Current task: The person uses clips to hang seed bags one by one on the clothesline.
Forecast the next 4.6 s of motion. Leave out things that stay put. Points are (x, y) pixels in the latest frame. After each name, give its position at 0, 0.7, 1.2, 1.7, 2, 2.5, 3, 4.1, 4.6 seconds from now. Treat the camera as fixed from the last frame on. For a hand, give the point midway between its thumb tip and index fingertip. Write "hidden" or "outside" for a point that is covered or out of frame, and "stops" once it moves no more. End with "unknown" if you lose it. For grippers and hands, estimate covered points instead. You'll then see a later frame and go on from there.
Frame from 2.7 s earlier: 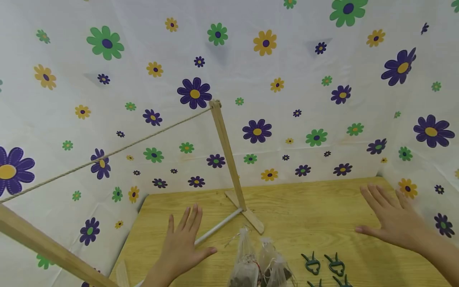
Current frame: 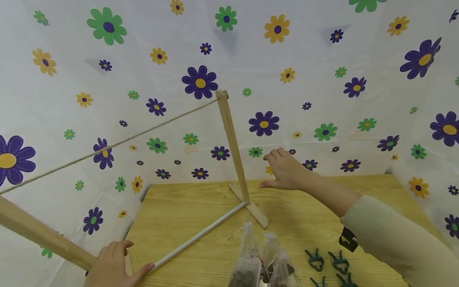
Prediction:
wooden clothesline rack: (151, 197) (151, 197) (151, 197) (149, 196) (156, 190) (182, 171) (213, 156) (280, 146) (292, 151)
left hand: (142, 248) (110, 267) (95, 258) (99, 258) (101, 252) (122, 225) (145, 207) (198, 180) (210, 180)
right hand: (253, 171) (235, 167) (228, 163) (229, 160) (235, 157) (257, 150) (283, 146) (348, 155) (357, 163)

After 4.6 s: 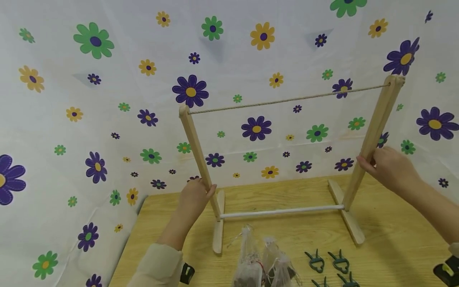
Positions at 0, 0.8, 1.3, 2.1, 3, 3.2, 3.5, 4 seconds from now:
mesh bag of brown seeds: (282, 273) (282, 273) (282, 273) (282, 273) (288, 278) (290, 278) (291, 279) (286, 269)
dark green plastic clip: (339, 261) (339, 261) (339, 261) (339, 261) (334, 243) (335, 235) (334, 232) (333, 208)
left hand: (205, 187) (208, 201) (222, 222) (268, 250) (275, 270) (278, 272) (281, 271) (282, 251)
right hand: (348, 162) (344, 172) (335, 207) (323, 245) (321, 243) (322, 237) (316, 231) (313, 210)

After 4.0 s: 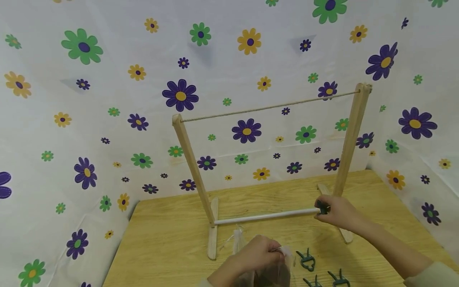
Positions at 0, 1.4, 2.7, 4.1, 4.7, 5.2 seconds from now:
mesh bag of brown seeds: (278, 269) (309, 179) (328, 137) (322, 141) stops
dark green plastic clip: (322, 206) (332, 110) (330, 95) (330, 109) stops
left hand: (273, 251) (298, 163) (314, 112) (266, 198) (251, 224) (252, 244)
right hand: (303, 209) (311, 114) (308, 94) (343, 157) (327, 211) (311, 236)

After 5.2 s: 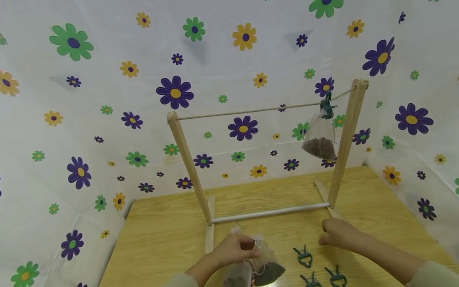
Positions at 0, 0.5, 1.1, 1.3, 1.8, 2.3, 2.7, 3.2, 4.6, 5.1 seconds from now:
mesh bag of dark green seeds: (268, 265) (268, 267) (270, 269) (272, 269) (273, 269) (275, 264) (277, 249) (284, 220) (291, 148) (291, 142)
dark green plastic clip: (304, 257) (304, 257) (302, 257) (298, 251) (288, 220) (289, 206) (290, 193) (291, 169) (298, 91) (289, 95)
left hand: (250, 242) (256, 257) (258, 258) (259, 258) (262, 257) (263, 250) (266, 236) (271, 210) (279, 135) (279, 128)
right hand: (308, 233) (290, 245) (284, 243) (283, 240) (273, 222) (273, 209) (275, 197) (275, 171) (278, 92) (271, 91)

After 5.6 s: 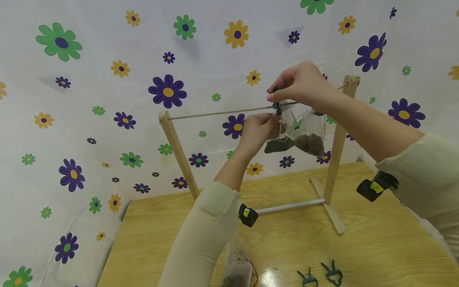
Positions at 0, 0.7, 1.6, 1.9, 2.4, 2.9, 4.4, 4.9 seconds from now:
left hand: (271, 120) (272, 121) (262, 158) (253, 174) (240, 209) (228, 232) (227, 264) (224, 266)
right hand: (259, 99) (267, 104) (273, 97) (273, 105) (276, 149) (280, 195) (291, 269) (289, 272)

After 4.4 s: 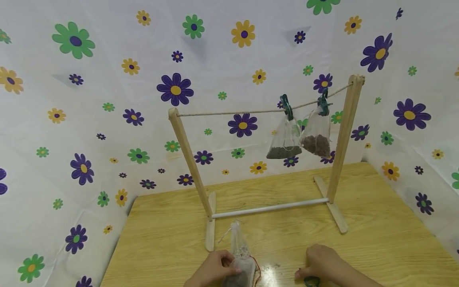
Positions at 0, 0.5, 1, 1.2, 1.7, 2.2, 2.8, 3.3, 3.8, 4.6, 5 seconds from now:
seed bag with red drawstring: (241, 273) (238, 275) (237, 274) (237, 272) (237, 270) (237, 256) (240, 234) (236, 203) (243, 185) (247, 155) (250, 149)
dark green plastic clip: (311, 280) (311, 283) (294, 258) (293, 253) (291, 238) (285, 222) (282, 196) (274, 176) (273, 142) (262, 105) (254, 101)
left hand: (230, 259) (227, 261) (226, 257) (227, 252) (227, 249) (228, 234) (228, 212) (225, 184) (230, 164) (236, 136) (239, 129)
right hand: (293, 265) (291, 268) (281, 256) (277, 251) (274, 236) (269, 221) (267, 197) (259, 177) (257, 148) (246, 109) (239, 99)

